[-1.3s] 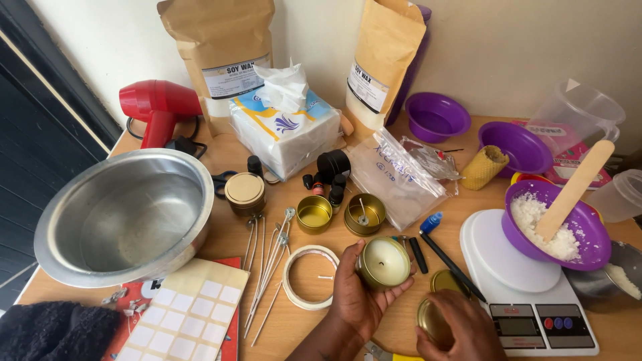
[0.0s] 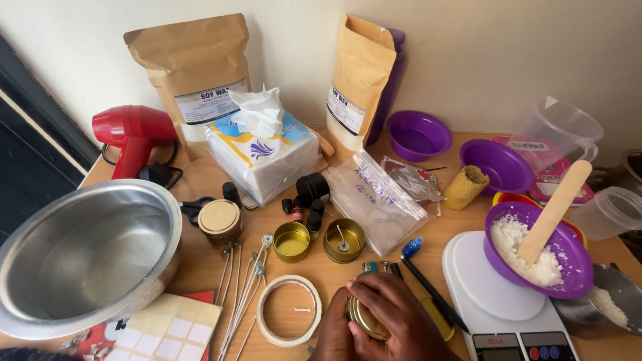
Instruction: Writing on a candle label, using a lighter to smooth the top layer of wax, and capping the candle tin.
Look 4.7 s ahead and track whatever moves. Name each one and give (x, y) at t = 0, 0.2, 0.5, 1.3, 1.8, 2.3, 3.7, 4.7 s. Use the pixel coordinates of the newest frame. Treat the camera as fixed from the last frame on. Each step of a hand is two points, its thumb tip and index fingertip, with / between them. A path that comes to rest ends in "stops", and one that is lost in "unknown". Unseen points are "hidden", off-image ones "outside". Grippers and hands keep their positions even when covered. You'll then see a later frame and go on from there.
gold candle tin filled with white wax: (361, 312) (363, 312) (363, 309) (365, 309) (366, 309) (367, 305) (363, 299) (362, 312)
gold tin lid: (369, 316) (370, 314) (371, 312) (373, 313) (374, 313) (378, 309) (377, 305) (371, 316)
left hand: (360, 302)/(375, 288) (364, 304)/(376, 292) (356, 305)/(378, 291) (359, 312)/(380, 283) (356, 307)/(382, 287) (362, 308)/(372, 279) (350, 277)/(365, 281) (369, 300)/(374, 287)
right hand: (350, 322)/(346, 286) (351, 317)/(349, 281) (356, 310)/(347, 280) (357, 311)/(352, 281) (358, 310)/(354, 281) (358, 312)/(362, 276) (357, 316)/(365, 278) (355, 328)/(349, 281)

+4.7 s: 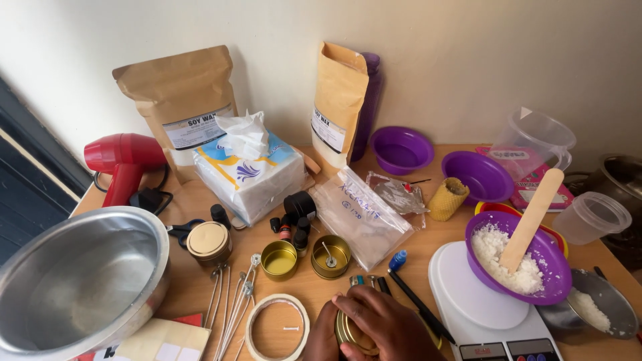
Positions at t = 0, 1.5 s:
left hand: (354, 315)/(360, 302) (338, 304)/(345, 293)

